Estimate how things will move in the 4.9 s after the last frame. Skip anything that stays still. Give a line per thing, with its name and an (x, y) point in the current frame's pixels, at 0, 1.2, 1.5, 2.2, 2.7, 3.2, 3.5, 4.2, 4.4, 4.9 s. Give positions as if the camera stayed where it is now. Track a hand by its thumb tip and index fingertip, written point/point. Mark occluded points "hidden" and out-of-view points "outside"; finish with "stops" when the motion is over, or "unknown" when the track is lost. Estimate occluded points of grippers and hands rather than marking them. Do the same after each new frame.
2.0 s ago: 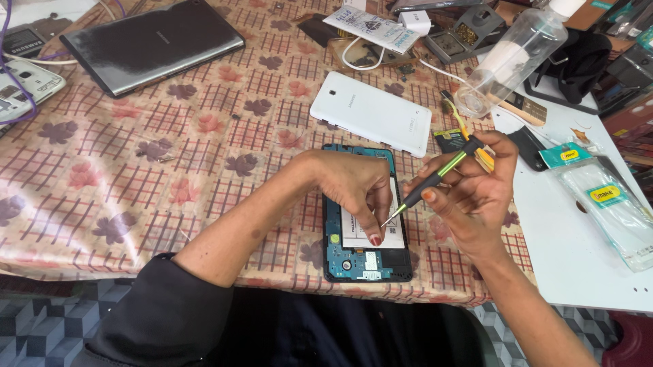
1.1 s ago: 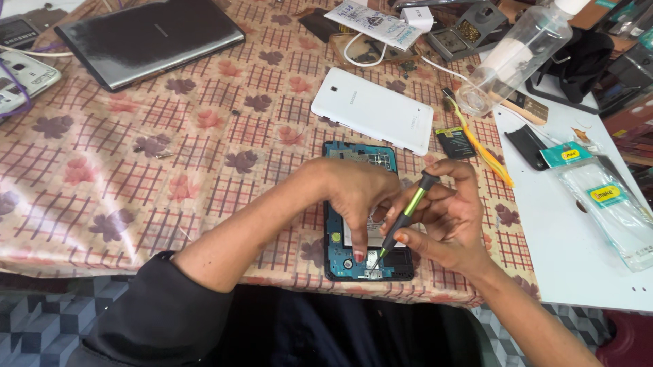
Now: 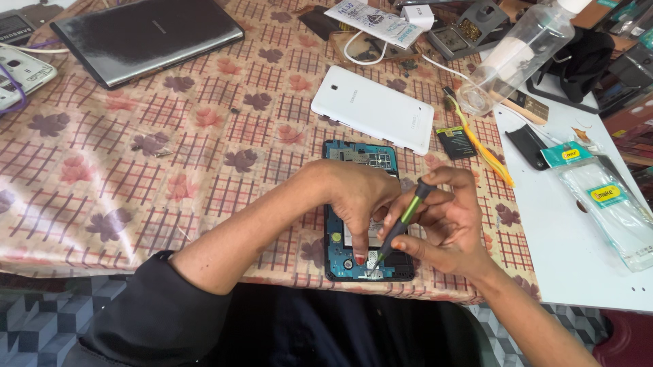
black and green precision screwdriver: (399, 226) (405, 269) (403, 279) (369, 262) (414, 263) (395, 255) (399, 256) (389, 100) (380, 94) (375, 96)
left hand: (354, 260)/(379, 231) (356, 252)/(377, 232) (354, 252)/(378, 231) (367, 231)/(386, 214) (348, 178)/(353, 148) (344, 183)/(353, 147) (343, 184)/(353, 147) (328, 139)/(340, 137) stops
right hand: (396, 241)/(425, 180) (422, 283)/(432, 268) (429, 285)/(437, 280) (359, 296)/(374, 256) (401, 283)/(443, 243) (375, 281)/(420, 232) (370, 273)/(418, 228) (376, 98)/(419, 54) (366, 95)/(410, 49) (359, 98)/(405, 52)

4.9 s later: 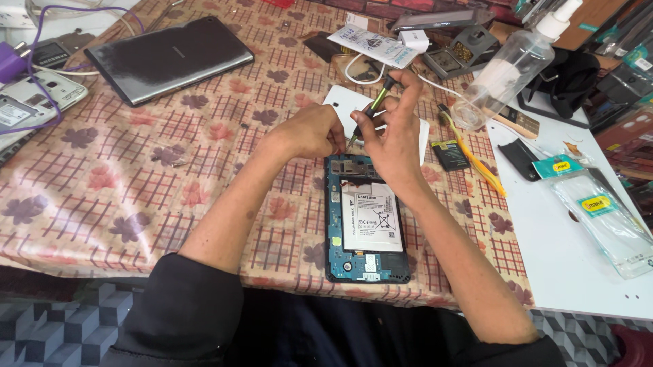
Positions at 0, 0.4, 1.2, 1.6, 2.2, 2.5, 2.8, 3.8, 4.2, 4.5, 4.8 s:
black and green precision screwdriver: (369, 111) (368, 112) (368, 118) (368, 119) (369, 117) (368, 117) (372, 117) (367, 118) (390, 106) (426, 96) (420, 99)
left hand: (326, 147)/(339, 146) (327, 147)/(340, 147) (327, 146)/(338, 145) (330, 147)/(338, 144) (331, 148)/(339, 144) (329, 146)/(338, 143) (330, 144)/(339, 142) (333, 149)/(338, 147) (337, 151)/(341, 148) (341, 151)/(339, 147) (344, 150)/(338, 142)
right hand: (355, 113)/(395, 72) (352, 112)/(393, 71) (363, 111)/(389, 82) (361, 122)/(387, 86) (362, 117)/(391, 80) (362, 118)/(389, 82) (365, 121)/(390, 84) (360, 121)/(387, 82) (392, 107)/(423, 66) (431, 97)/(469, 59) (425, 100)/(460, 63)

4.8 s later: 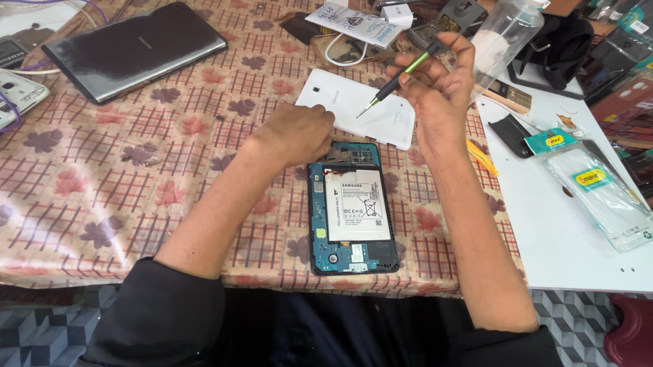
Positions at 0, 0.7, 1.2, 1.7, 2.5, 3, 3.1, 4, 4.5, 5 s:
black and green precision screwdriver: (399, 79) (389, 85) (383, 86) (363, 213) (361, 222) (362, 223) (363, 223) (381, 254) (367, 248) (372, 245)
left hand: (325, 138)/(319, 129) (319, 137)/(322, 135) (327, 120)/(317, 112) (295, 139)/(299, 134) (307, 131)/(302, 124) (304, 132)/(304, 124) (304, 133)/(302, 125) (347, 166)/(348, 158) (345, 188)/(352, 174) (345, 222)/(365, 207)
right hand: (404, 79)/(438, 36) (391, 82)/(423, 44) (382, 82)/(413, 39) (368, 220)/(359, 171) (370, 235)/(372, 186) (372, 234)/(375, 186) (373, 233)/(375, 184) (400, 266)/(402, 255) (381, 266)/(391, 244) (391, 261)/(397, 233)

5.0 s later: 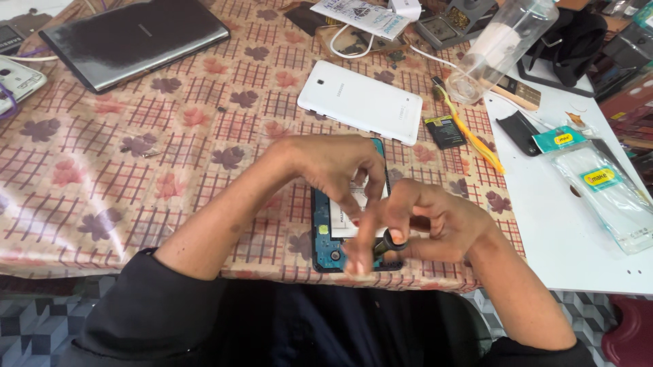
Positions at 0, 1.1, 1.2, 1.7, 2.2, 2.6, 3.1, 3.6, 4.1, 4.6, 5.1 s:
black and green precision screwdriver: (379, 248) (428, 163) (428, 162) (429, 160) (429, 153) (430, 147) (427, 161) (375, 229) (375, 234) (378, 237) (372, 244)
left hand: (348, 221)/(369, 206) (346, 272)/(353, 257) (347, 272)/(353, 257) (346, 282)/(339, 260) (343, 280)/(344, 260) (355, 286)/(356, 255) (347, 277)/(342, 262) (349, 264)/(353, 241) (351, 266)/(363, 247) (348, 264)/(356, 247) (353, 265)/(369, 249)
right hand: (398, 265)/(405, 237) (447, 160)/(488, 103) (446, 158)/(488, 103) (447, 153)/(489, 97) (448, 145)/(488, 87) (447, 141)/(486, 87) (438, 160)/(471, 94) (386, 233)/(395, 188) (385, 244)/(394, 203) (387, 247)/(400, 204) (382, 269)/(393, 223)

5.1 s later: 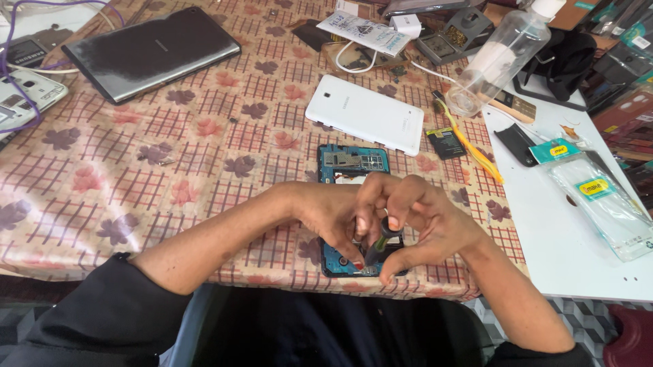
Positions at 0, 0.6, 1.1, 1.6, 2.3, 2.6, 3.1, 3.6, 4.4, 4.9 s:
black and green precision screwdriver: (377, 246) (398, 255) (389, 249) (418, 196) (409, 190) (411, 189) (411, 190) (411, 191) (400, 159) (396, 164)
left hand: (359, 268)/(374, 252) (356, 270)/(369, 261) (352, 270)/(370, 259) (356, 283)/(357, 263) (359, 281)/(364, 252) (364, 284)/(356, 259) (369, 288)/(364, 252) (338, 253)/(356, 241) (296, 156)/(291, 152) (295, 166)/(287, 165)
right hand: (387, 269)/(398, 225) (409, 267)/(423, 246) (394, 262)/(407, 239) (431, 201)/(459, 140) (420, 192)/(447, 132) (423, 191)/(450, 132) (423, 190)/(448, 131) (423, 191)/(448, 128) (385, 153)/(385, 128) (394, 164)/(378, 138)

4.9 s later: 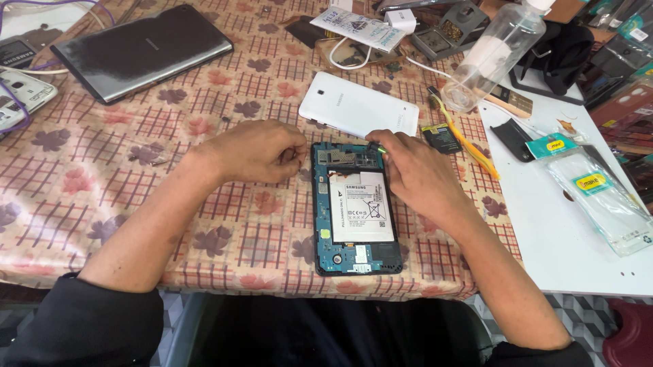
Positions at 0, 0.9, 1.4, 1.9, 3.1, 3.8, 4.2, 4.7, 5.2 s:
black and green precision screwdriver: (394, 163) (436, 171) (442, 179) stops
yellow toothbrush: (463, 140) (463, 140) (464, 142) (469, 126) (431, 153) (439, 169) (438, 159) (427, 156) (429, 156)
left hand: (291, 166)/(283, 165) (296, 172)/(286, 161) (317, 165)/(317, 137) (322, 168)/(327, 147) (326, 168)/(330, 150) (328, 166)/(333, 144) stops
right hand: (392, 163)/(375, 137) (427, 169)/(418, 140) (466, 133)/(475, 120) (470, 129)/(472, 122) (437, 164)/(427, 153) (443, 170)/(432, 158) (442, 166)/(433, 154) (426, 163)/(419, 151) (426, 165)/(419, 153)

